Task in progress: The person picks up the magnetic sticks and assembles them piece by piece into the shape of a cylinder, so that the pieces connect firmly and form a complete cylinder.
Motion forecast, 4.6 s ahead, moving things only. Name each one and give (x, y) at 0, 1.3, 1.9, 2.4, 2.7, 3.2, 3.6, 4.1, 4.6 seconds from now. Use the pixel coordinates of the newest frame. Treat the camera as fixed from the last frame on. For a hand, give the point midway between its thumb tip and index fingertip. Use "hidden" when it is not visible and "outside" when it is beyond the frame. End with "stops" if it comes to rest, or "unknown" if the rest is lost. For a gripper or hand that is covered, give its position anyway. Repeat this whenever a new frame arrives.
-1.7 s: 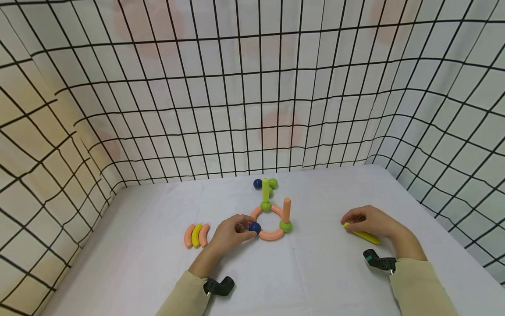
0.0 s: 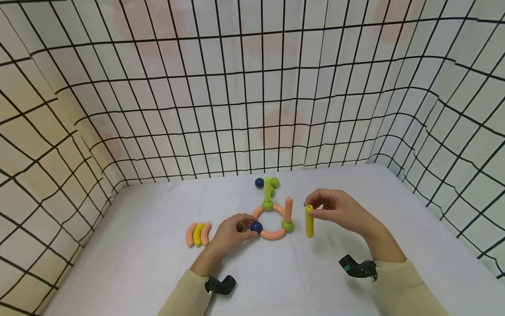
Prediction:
straight yellow magnetic stick: (309, 221) (256, 214) stops
right hand: (310, 210) (258, 204) (257, 204) (256, 201) (256, 202) (266, 195) (292, 192) (288, 218) (288, 223)

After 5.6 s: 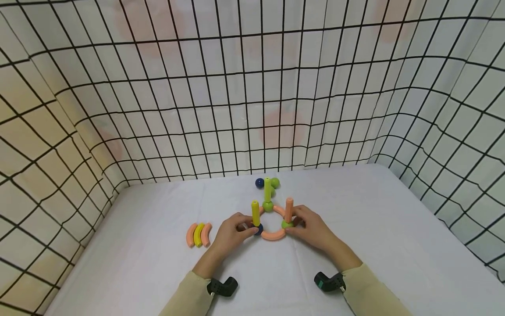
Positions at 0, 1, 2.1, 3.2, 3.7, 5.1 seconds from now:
straight yellow magnetic stick: (256, 213) (271, 214) stops
peach magnetic ring assembly: (272, 222) (285, 221) stops
green magnetic ball: (272, 193) (272, 193) (272, 193) (269, 194) (268, 196) (272, 169)
straight lime green magnetic stick: (267, 190) (281, 190) stops
left hand: (261, 225) (259, 224) (273, 188) (276, 194) (275, 194) (277, 167)
right hand: (288, 223) (302, 223) stops

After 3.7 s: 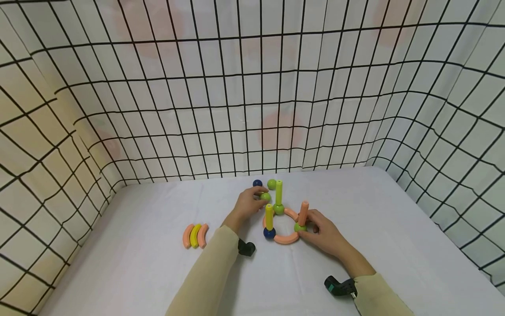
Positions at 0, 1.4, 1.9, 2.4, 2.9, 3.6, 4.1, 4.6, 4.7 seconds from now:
green magnetic ball: (265, 197) (269, 171) (278, 173) stops
left hand: (272, 196) (274, 170) (282, 171) (283, 173) (280, 173) (271, 179) (262, 182) stops

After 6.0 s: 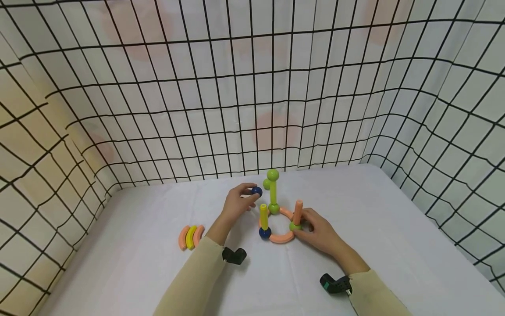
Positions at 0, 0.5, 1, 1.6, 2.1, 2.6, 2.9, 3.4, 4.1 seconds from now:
straight yellow magnetic stick: (264, 217) (264, 217) (264, 217) (264, 217) (264, 217) (264, 217) (264, 218) (262, 217) (249, 216)
peach magnetic ring assembly: (279, 225) (279, 225) (279, 225) (279, 225) (279, 225) (279, 225) (278, 225) (276, 224) (265, 223)
green magnetic ball: (273, 175) (273, 175) (273, 175) (273, 175) (273, 175) (273, 175) (273, 175) (269, 175) (259, 172)
dark blue magnetic ball: (257, 191) (260, 191) (261, 196) (264, 201) (264, 200) (264, 200) (264, 200) (261, 200) (248, 199)
straight lime green magnetic stick: (273, 193) (273, 193) (273, 193) (273, 193) (273, 193) (273, 193) (273, 193) (270, 193) (260, 191)
left hand: (262, 190) (265, 189) (266, 195) (269, 200) (269, 199) (270, 215) (271, 226) (268, 230) (256, 226)
right hand: (296, 225) (295, 225) (294, 225) (295, 225) (295, 225) (295, 224) (295, 225) (293, 225) (282, 224)

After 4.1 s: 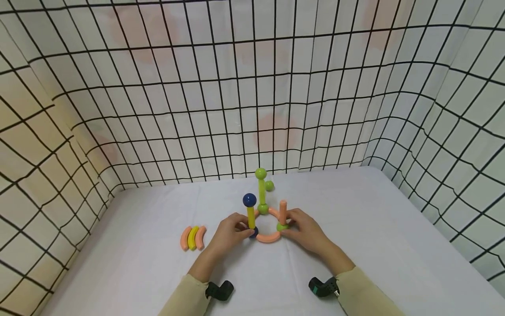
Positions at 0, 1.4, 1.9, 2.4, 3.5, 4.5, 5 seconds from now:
green magnetic ball: (260, 174) (241, 184) stops
right hand: (283, 225) (282, 224) (287, 201) (274, 188) (263, 198) stops

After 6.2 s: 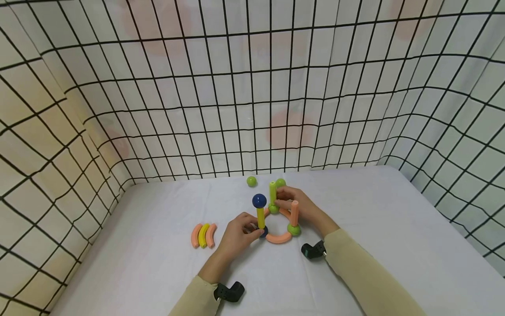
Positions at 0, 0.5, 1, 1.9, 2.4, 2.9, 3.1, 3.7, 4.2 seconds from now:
left hand: (267, 228) (267, 228) (267, 228) (268, 230) (260, 219) (256, 200) (256, 191) (254, 180) (257, 181)
right hand: (277, 199) (277, 197) (300, 206) (296, 226) stops

